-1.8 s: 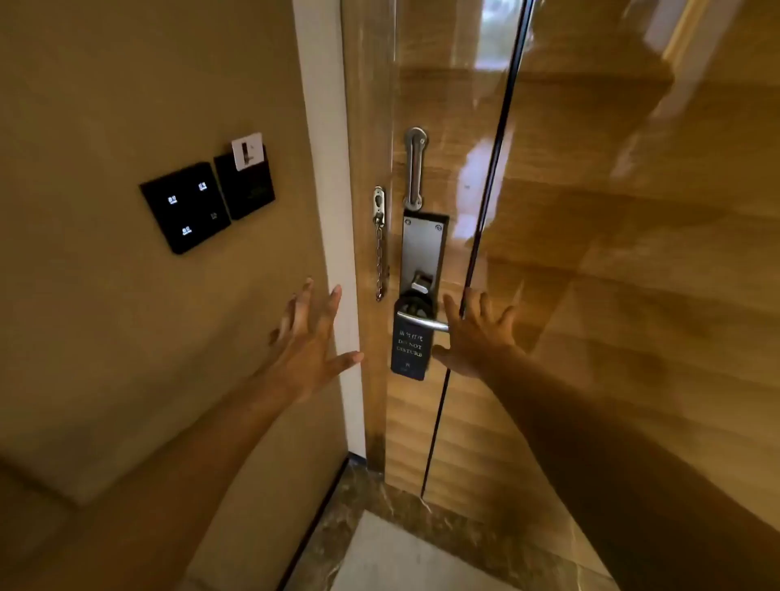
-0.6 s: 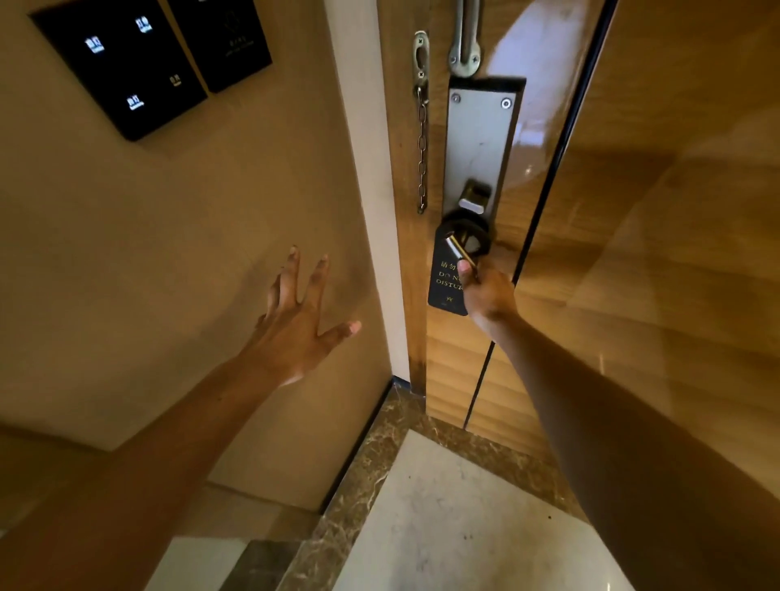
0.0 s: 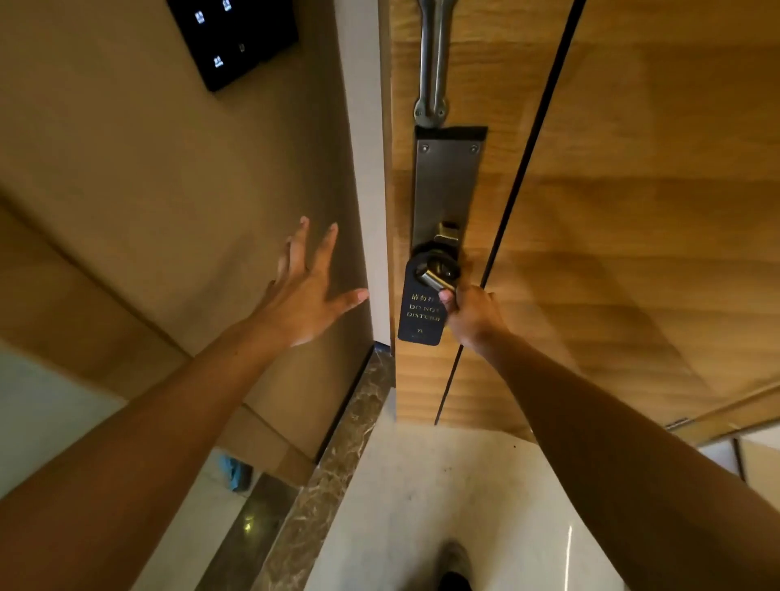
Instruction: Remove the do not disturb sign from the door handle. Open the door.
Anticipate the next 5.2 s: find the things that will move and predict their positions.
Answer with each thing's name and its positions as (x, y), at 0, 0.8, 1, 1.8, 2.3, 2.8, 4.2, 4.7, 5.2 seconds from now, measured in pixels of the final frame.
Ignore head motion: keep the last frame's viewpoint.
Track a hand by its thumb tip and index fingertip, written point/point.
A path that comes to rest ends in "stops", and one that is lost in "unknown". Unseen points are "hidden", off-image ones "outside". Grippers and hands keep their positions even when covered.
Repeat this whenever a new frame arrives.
black do not disturb sign: (425, 302) (425, 302) (425, 302) (507, 531) (526, 573) outside (335, 582) (394, 547) outside
wooden door with metal lever handle: (561, 219) (730, 325) (777, 405) outside outside outside outside outside hidden
left hand: (368, 291)/(334, 220) (400, 511)/(359, 407) outside/(371, 485) outside outside outside outside outside outside
right hand: (439, 288)/(448, 293) (506, 472)/(522, 444) (543, 552)/(560, 511) outside outside outside outside outside outside

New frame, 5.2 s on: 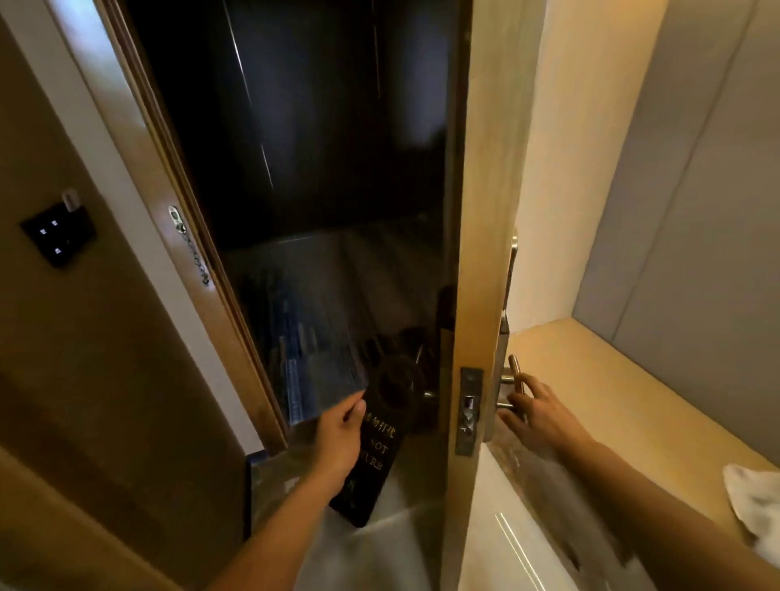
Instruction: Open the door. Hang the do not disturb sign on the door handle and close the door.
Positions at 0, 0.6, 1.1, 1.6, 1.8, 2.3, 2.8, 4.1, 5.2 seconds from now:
black do not disturb sign: (379, 441) (474, 425) (521, 395) (529, 416) (526, 421) (527, 456) (498, 441) hidden hidden
wooden door with metal lever handle: (485, 268) (580, 280) (610, 282) (609, 292) (598, 284) (578, 288) (537, 290) (359, 249) (305, 224)
left hand: (363, 401)/(371, 386) (468, 385)/(480, 370) (564, 393)/(538, 363) (564, 415)/(535, 374) (557, 413)/(540, 388) (559, 474)/(531, 411) (518, 463)/(497, 428) (261, 414)/(227, 374) (225, 313)/(191, 287)
right hand: (495, 410)/(495, 403) (630, 401)/(617, 392) (683, 411)/(669, 411) (687, 411)/(671, 409) (675, 409)/(662, 410) (638, 400)/(630, 395) (588, 420)/(561, 391) (353, 382)/(330, 349) (259, 316)/(260, 315)

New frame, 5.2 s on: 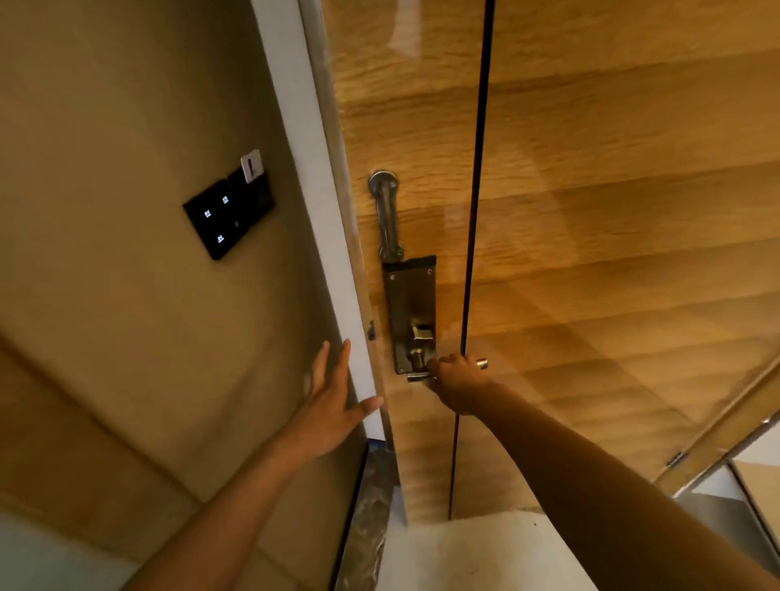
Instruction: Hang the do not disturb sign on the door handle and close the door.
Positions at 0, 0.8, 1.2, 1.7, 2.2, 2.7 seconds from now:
wooden door with metal lever handle: (542, 256) (499, 257) (499, 257) (496, 254) (495, 267) (498, 248)
left hand: (385, 400)/(349, 338) (380, 323)/(347, 283) (387, 312)/(358, 279) (383, 296)/(356, 266) (377, 311)/(346, 280) (348, 338)/(312, 288)
right hand: (426, 379)/(427, 370) (409, 317)/(411, 322) (407, 299)/(406, 304) (408, 277)/(405, 277) (416, 283)/(420, 281) (432, 299)/(426, 270)

